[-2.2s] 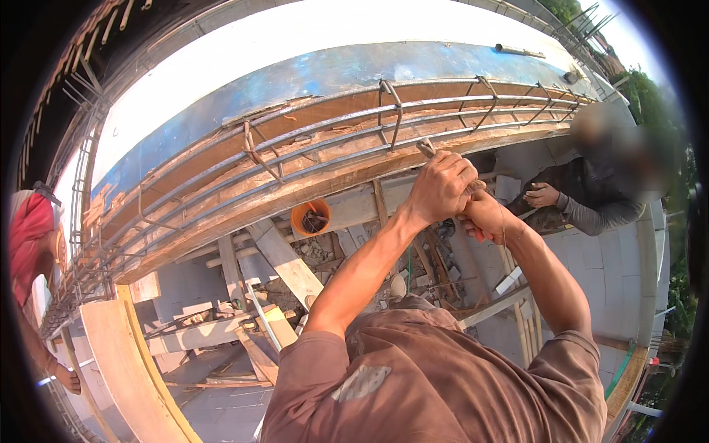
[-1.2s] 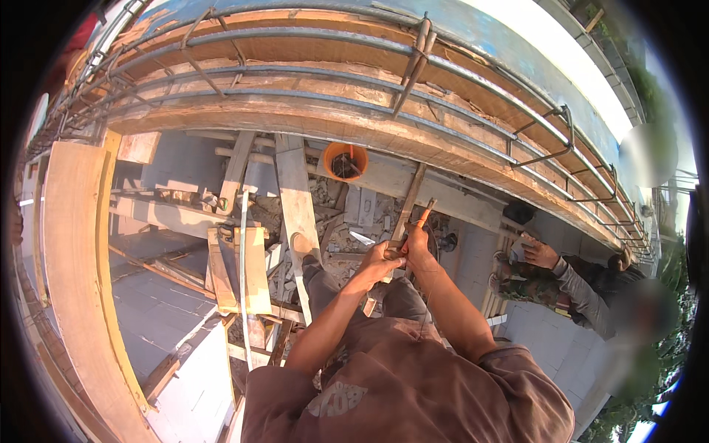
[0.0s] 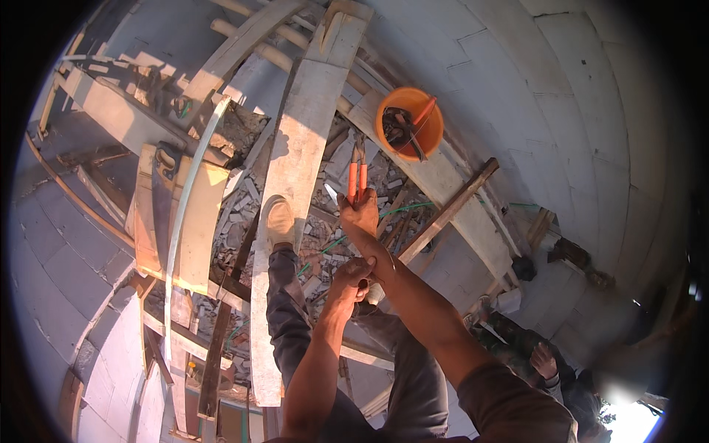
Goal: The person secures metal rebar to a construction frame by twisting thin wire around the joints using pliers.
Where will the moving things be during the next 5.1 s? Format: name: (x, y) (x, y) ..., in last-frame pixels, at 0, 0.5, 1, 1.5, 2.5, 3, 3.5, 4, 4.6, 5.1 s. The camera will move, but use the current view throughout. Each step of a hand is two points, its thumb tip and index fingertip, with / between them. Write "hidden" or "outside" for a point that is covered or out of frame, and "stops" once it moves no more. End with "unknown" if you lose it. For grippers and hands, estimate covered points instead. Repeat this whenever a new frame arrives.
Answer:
orange-handled pliers: (358, 174) (355, 150) (404, 114) (406, 131) (499, 316) (554, 415) (543, 423) hidden hidden hidden
dark-handled steel pincers: hidden hidden hidden hidden (476, 301) (571, 400) (560, 412) hidden hidden hidden
thin tie wire: (382, 260) (365, 278) (353, 260) (373, 273) hidden hidden hidden hidden hidden hidden
left hand: (370, 259)/(373, 271) (364, 283)/(358, 286) (378, 282)/(368, 288) (375, 281)/(365, 288) (347, 281)/(343, 283) (493, 374)/(489, 371) (484, 350)/(477, 345) (483, 362)/(480, 358) (349, 429)/(347, 413) unknown
right hand: (343, 196)/(361, 196) (341, 174)/(347, 177) (389, 117)/(403, 120) (402, 118)/(400, 114) (480, 331)/(488, 329) (547, 417)/(548, 417) (551, 416)/(546, 417) unknown

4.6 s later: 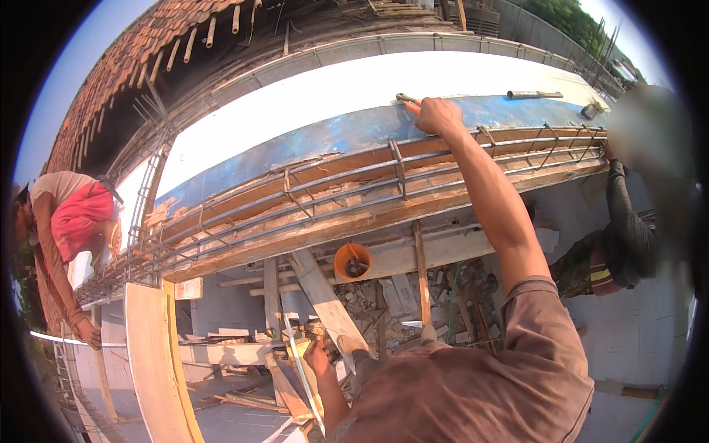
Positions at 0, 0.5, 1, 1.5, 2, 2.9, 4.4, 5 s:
orange-handled pliers: (412, 106) (430, 112) stops
thin tie wire: hidden (190, 186) (224, 158) (268, 130) (319, 103) (296, 265) (333, 302) (330, 302)
left hand: (318, 334)/(321, 335) (154, 190)/(157, 195) (198, 93)/(199, 99) (219, 68)/(222, 75) (252, 123)/(255, 132) (264, 275)/(269, 279) (323, 304)/(325, 303) (304, 299)/(300, 301)
right hand: (413, 119)/(427, 115) (456, 92)/(463, 82) (500, 179)/(503, 150) (519, 242)/(517, 206) (402, 255)/(412, 217) (353, 295)/(360, 266) (342, 305)/(352, 302) (357, 310)/(364, 312)

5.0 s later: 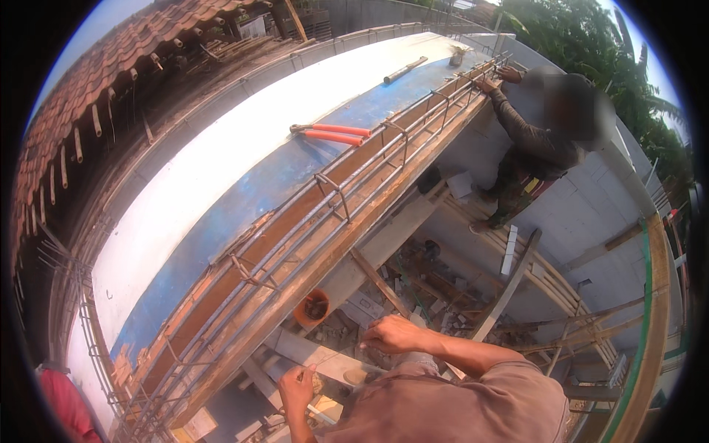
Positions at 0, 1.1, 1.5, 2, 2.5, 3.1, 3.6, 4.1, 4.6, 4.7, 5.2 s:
thin tie wire: (336, 354) hidden hidden hidden hidden hidden hidden (458, 207) (439, 275) (394, 332) (375, 321)
left hand: (311, 367)/(307, 372) (300, 387)/(300, 389) (303, 386)/(307, 384) (310, 381)/(313, 378) (316, 380)/(322, 389) (331, 388)/(336, 392) (375, 356)/(370, 378) (386, 358)/(379, 368) (392, 331)/(386, 338) (391, 337)/(389, 342) (373, 328)/(361, 325)
right hand: (365, 346)/(370, 343) (373, 290)/(376, 291) (380, 245)/(381, 251) (390, 226)/(386, 222) (407, 191)/(412, 189) (402, 164)/(406, 154) (447, 149)/(446, 143) (472, 146)/(462, 152) (396, 334)/(383, 330) (399, 336)/(389, 333) (397, 322)/(386, 322)

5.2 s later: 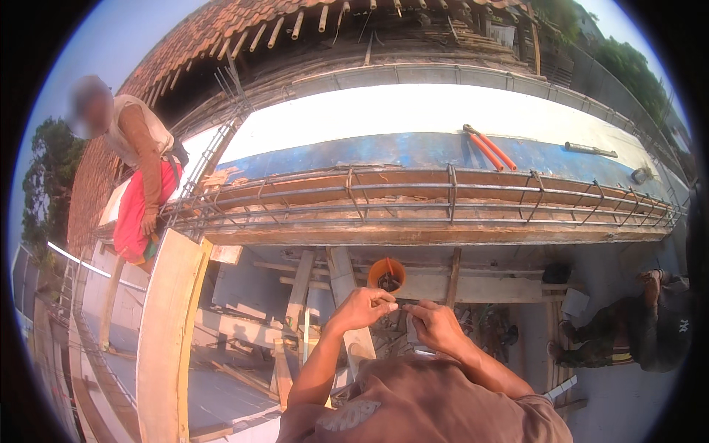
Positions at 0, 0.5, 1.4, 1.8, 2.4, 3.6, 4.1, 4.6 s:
thin tie wire: (402, 305) (403, 269) (412, 282) (433, 268) (386, 221) (376, 208) (372, 209) (371, 215)
left hand: (395, 307)/(392, 299) (377, 219)/(355, 198) (370, 211)/(367, 192) (377, 208)/(370, 191) (363, 229)/(357, 215) (365, 226)/(366, 209) (364, 220)/(367, 214) (364, 219)/(370, 214)
right hand: (413, 319)/(407, 312) (421, 282)/(416, 274) (423, 294)/(420, 289) (442, 282)/(440, 274) (402, 238)/(401, 228) (391, 210)/(383, 203) (391, 209)/(382, 206) (379, 222)/(380, 220)

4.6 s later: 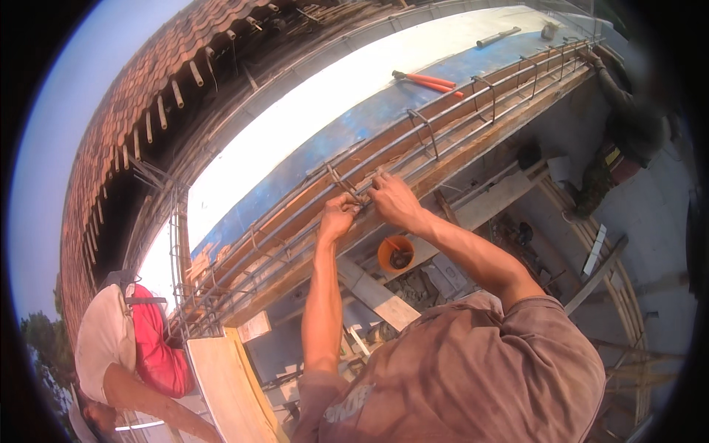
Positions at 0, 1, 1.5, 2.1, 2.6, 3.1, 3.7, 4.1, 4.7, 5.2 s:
orange-handled pliers: (428, 82) (428, 82) (428, 82) (428, 82) (428, 82) (428, 82) (408, 80) (399, 49) (433, 163) (438, 206)
thin tie wire: (363, 199) (363, 203) (368, 203) (369, 206) (377, 203) (362, 212) (359, 213) (364, 209) (376, 216) (368, 213)
right hand: (376, 200)/(375, 197) (371, 215)/(374, 201) (379, 216)/(380, 206) (382, 218)/(379, 212) (374, 209)/(378, 211) (386, 120)/(398, 109) (424, 95)/(423, 90) (424, 69)/(418, 67) (469, 184)/(461, 170) (464, 230)/(449, 228)

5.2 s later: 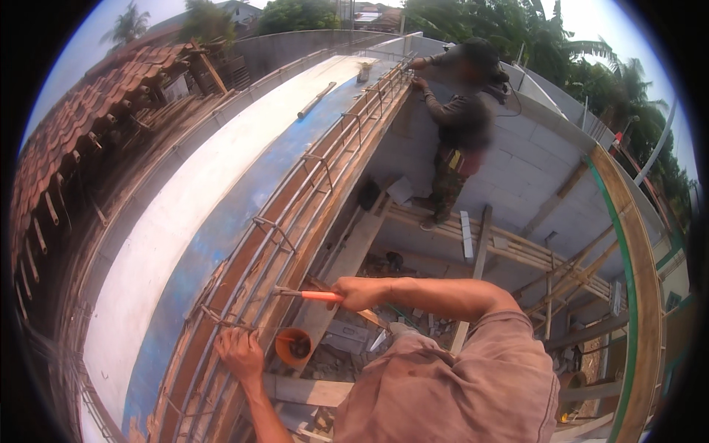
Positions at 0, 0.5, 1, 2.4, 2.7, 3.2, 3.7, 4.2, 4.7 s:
orange-handled pliers: (314, 295) (326, 293) (312, 292) (302, 324) (303, 339) (308, 334) (294, 334) (297, 355) (292, 338)
thin tie wire: (255, 331) (262, 321) (260, 314) (262, 326) (256, 327) (262, 323) (259, 327) stops
left hand: (251, 331)/(246, 333) (258, 330)/(254, 329) (258, 326)/(259, 322) (253, 334)/(252, 329) (247, 339)/(247, 331) (246, 304)/(258, 310) (230, 312)/(248, 321) (232, 317)/(249, 326) (232, 319)/(243, 317)
right hand: (348, 303)/(333, 308) (347, 308)/(337, 309) (336, 301)/(329, 302) (315, 332)/(319, 326) (308, 329)/(314, 349) (329, 351)/(310, 341) (326, 341)/(314, 331) (323, 370)/(313, 376) (324, 351)/(315, 326)

